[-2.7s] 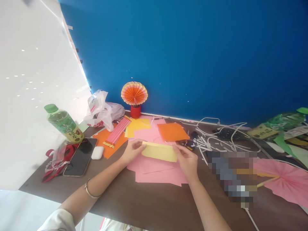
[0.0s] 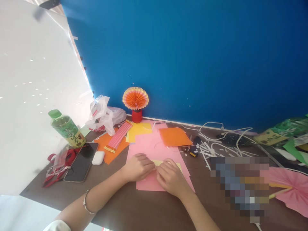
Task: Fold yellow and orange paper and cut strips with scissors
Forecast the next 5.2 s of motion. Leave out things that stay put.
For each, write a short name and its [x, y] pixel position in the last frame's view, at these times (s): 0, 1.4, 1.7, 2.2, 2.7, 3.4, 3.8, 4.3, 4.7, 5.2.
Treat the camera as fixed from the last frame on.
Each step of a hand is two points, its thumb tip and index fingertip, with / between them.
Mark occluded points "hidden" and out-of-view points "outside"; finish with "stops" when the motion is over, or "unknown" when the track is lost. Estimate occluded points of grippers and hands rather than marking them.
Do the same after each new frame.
pale yellow folded paper: [159, 164] [142, 139] [150, 158] [150, 163] [149, 165] [149, 165] [150, 164] [149, 166] [149, 166] [146, 167]
left hand: [152, 167]/[153, 168] [130, 137]/[132, 141] [141, 147]/[144, 148] [142, 153]/[144, 151] [143, 153]/[143, 153] [141, 150]/[142, 151] [143, 154]/[144, 151] [141, 148]/[143, 148] [140, 145]/[142, 142] [140, 145]/[142, 141]
right hand: [161, 169]/[161, 177] [174, 161]/[172, 166] [165, 160]/[164, 149] [162, 161]/[159, 160] [163, 162]/[158, 160] [162, 161]/[160, 161] [163, 159]/[162, 158] [163, 159]/[161, 161] [164, 158]/[164, 156] [162, 161]/[160, 159]

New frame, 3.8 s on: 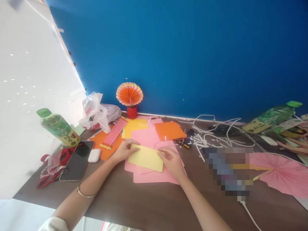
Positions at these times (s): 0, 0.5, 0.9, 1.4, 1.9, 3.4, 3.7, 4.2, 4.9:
pale yellow folded paper: [146, 158] [145, 160] [145, 159] [142, 161] [154, 143] [144, 149] [145, 152] [140, 151] [139, 145]
black-handled scissors: [183, 143] [183, 143] [183, 143] [183, 143] [183, 143] [204, 141] [203, 140] [194, 134] [147, 151]
left hand: [139, 148]/[140, 146] [137, 143]/[139, 143] [136, 140]/[138, 138] [136, 140]/[138, 137] [136, 143]/[135, 130] [142, 151]/[144, 151] [142, 151]/[144, 151] [138, 153]/[139, 154] [143, 149]/[147, 149]
right hand: [158, 152]/[157, 151] [158, 152]/[157, 154] [160, 151]/[160, 149] [157, 154]/[156, 153] [168, 146]/[168, 145] [207, 143]/[198, 143] [216, 143]/[206, 139] [203, 141]/[196, 143] [150, 167]/[151, 172]

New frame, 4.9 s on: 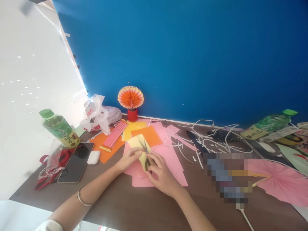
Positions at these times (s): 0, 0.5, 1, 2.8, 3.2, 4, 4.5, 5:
pale yellow folded paper: [139, 148] [140, 148] [134, 143] [134, 140] stops
black-handled scissors: [146, 155] [146, 155] [160, 150] [154, 158] stops
left hand: [142, 152]/[146, 152] [141, 153]/[143, 153] [134, 149]/[134, 144] [136, 145]/[133, 139] stops
right hand: [149, 170]/[149, 176] [149, 165]/[152, 163] [158, 156]/[160, 156] [156, 159]/[158, 166] [158, 158]/[160, 166] stops

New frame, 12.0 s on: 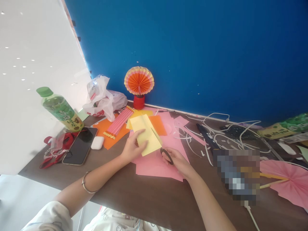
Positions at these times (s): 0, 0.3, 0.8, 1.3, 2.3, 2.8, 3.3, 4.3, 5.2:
pale yellow folded paper: [146, 134] [146, 134] [148, 136] [152, 140] [152, 141] [152, 141] [152, 140] [151, 140] [153, 142]
left hand: [145, 141]/[145, 131] [146, 141]/[145, 131] [148, 144]/[147, 132] [152, 149]/[151, 136] [152, 149]/[151, 136] [151, 149]/[151, 135] [151, 148]/[151, 136] [151, 148]/[151, 135] [152, 151]/[152, 138]

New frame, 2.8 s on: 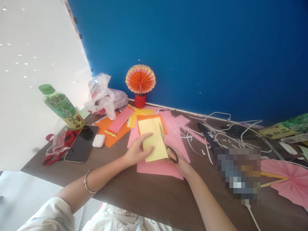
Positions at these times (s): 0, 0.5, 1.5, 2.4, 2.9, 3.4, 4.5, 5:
right hand: [166, 148]/[165, 155] [165, 147]/[164, 154] [165, 146]/[164, 154] [166, 147]/[162, 152] [166, 146]/[163, 152] [166, 147]/[160, 150] [167, 146]/[159, 147] [167, 146]/[159, 147]

